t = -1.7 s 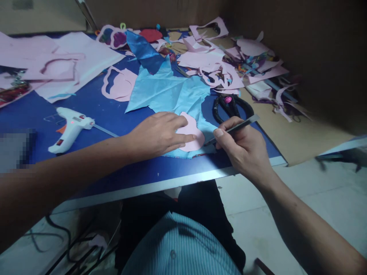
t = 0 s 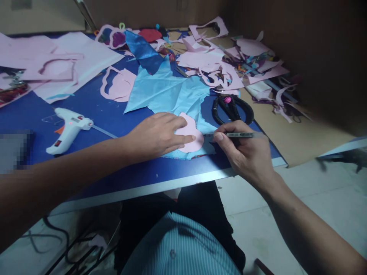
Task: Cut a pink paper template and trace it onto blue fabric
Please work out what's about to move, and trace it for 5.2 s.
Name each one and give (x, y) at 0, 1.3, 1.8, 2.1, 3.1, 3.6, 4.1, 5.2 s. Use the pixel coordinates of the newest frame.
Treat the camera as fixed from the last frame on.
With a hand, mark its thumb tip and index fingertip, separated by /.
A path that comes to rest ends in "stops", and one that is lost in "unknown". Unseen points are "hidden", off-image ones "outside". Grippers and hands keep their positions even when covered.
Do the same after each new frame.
dark pen: (234, 135) (233, 128) (229, 137) (226, 138) (238, 131) (237, 133) (232, 135) (217, 145)
right hand: (215, 134)/(216, 139) (215, 126)/(219, 135) (211, 138)/(213, 150) (209, 139)/(211, 152) (222, 126)/(225, 137) (218, 131)/(220, 137) (214, 134)/(216, 138) (198, 145)/(199, 156)

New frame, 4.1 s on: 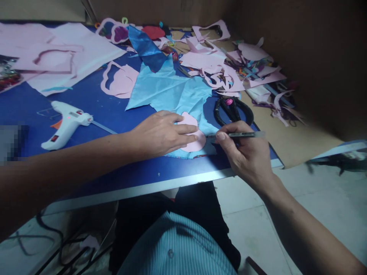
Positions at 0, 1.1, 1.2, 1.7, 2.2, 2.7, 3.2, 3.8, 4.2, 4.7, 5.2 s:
dark pen: (235, 135) (221, 145) (221, 145) (227, 143) (227, 143) (227, 142) (232, 141) (237, 135) (235, 133) (241, 128) (214, 155)
right hand: (217, 134)/(219, 138) (202, 145)/(202, 155) (202, 144)/(202, 155) (209, 142)/(208, 155) (210, 141)/(210, 154) (210, 142)/(210, 155) (212, 140)/(213, 151) (218, 134)/(221, 147) (217, 132)/(221, 143) (226, 126)/(225, 134) (208, 153)/(195, 150)

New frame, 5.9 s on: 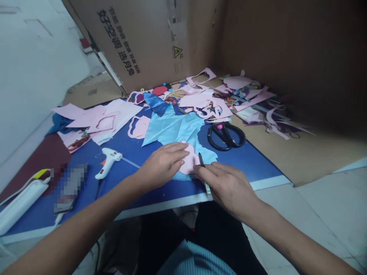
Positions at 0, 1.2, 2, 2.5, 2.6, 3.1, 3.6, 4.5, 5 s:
dark pen: (205, 176) (231, 151) (221, 152) (222, 150) (221, 151) (191, 126) (187, 130) (188, 122) (184, 112)
left hand: (182, 161)/(191, 156) (187, 183)/(199, 177) (189, 183)/(201, 174) (189, 184)/(201, 174) (189, 184)/(201, 173) (193, 177)/(198, 171) (195, 178)/(196, 172) (195, 179)/(196, 173) (188, 178)/(196, 173)
right hand: (206, 174)/(196, 177) (217, 149)/(214, 154) (207, 153)/(212, 164) (208, 150)/(213, 160) (207, 151)/(213, 161) (179, 131)/(190, 143) (178, 134)/(186, 143) (178, 125)/(181, 130) (180, 117)/(177, 115)

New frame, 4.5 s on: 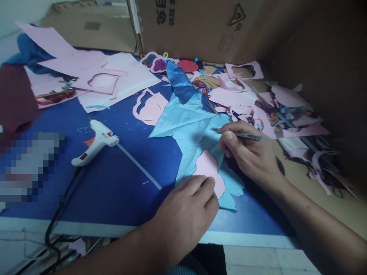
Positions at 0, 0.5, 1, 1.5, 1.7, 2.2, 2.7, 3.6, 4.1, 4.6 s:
pink paper template: (209, 173) (209, 173) (209, 173) (209, 173) (209, 173) (206, 174) (246, 127) (244, 118) (241, 120) (241, 120)
dark pen: (240, 135) (235, 112) (218, 113) (216, 110) (243, 104) hidden (342, 129) (287, 109) (269, 94) (316, 99)
blue satin fabric: (192, 128) (192, 128) (192, 128) (192, 128) (192, 128) (192, 128) (194, 141) (179, 121) (177, 118) (172, 118)
left hand: (211, 205)/(213, 196) (199, 199)/(211, 196) (199, 197)/(214, 195) (201, 193)/(213, 190) (201, 202)/(212, 195) (193, 168)/(198, 150) (179, 155)/(182, 139) (169, 117)/(167, 112) (167, 114)/(164, 110) (161, 112)/(160, 112)
right hand: (222, 132)/(218, 139) (211, 115)/(208, 110) (200, 114)/(195, 110) (200, 111)/(194, 107) (211, 107)/(204, 101) (202, 157)/(206, 146) (256, 108)/(259, 106) (260, 114)/(251, 102) (241, 109)/(245, 102) (205, 132)/(206, 128)

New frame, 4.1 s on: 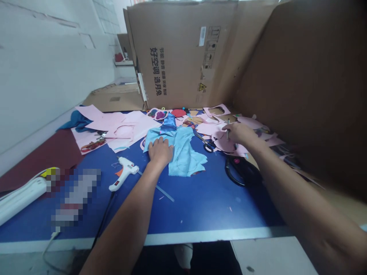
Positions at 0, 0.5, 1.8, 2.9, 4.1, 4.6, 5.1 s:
pink paper template: (224, 142) (224, 142) hidden (214, 151) (219, 147) (241, 132) (242, 135)
small black-handled scissors: (205, 142) (205, 142) (203, 136) (173, 135) (174, 136) (174, 135) (169, 134)
pink paper scrap with cut-out holes: hidden hidden hidden (202, 154) (204, 152) (227, 132) (232, 136)
left hand: (171, 146)/(168, 143) (168, 145)/(166, 145) (174, 142)/(178, 143) (178, 137)/(176, 139) (177, 138)/(175, 139) (177, 138)/(176, 139) (172, 136)/(170, 137)
right hand: (222, 135)/(224, 130) (200, 154)/(201, 152) (208, 142)/(210, 138) (209, 143)/(211, 136) (221, 145)/(219, 139) (242, 133)/(239, 130) (247, 133)/(242, 129)

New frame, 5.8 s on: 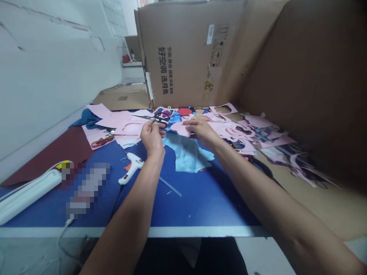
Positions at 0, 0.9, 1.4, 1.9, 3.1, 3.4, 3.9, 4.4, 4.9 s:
pink paper template: (181, 128) (158, 147) stops
blue satin fabric: (186, 150) (186, 150) (186, 150) (184, 139) (201, 150) (200, 149) (207, 153) (202, 146) (206, 147)
small black-handled scissors: (155, 119) (202, 130) (207, 135) (208, 139) (216, 132) (219, 132) (228, 125) stops
left hand: (157, 122)/(156, 121) (198, 136)/(200, 140) (181, 140)/(182, 138) (205, 157)/(197, 154) (216, 158)/(219, 161) (220, 159)/(222, 162) (194, 152)/(187, 160) (194, 142)/(189, 133) (198, 143)/(191, 144)
right hand: (184, 129)/(181, 125) (204, 141)/(200, 132) (209, 144)/(207, 139) (210, 148)/(209, 143) (204, 137)/(214, 135) (208, 135)/(217, 131) (214, 129)/(223, 127) stops

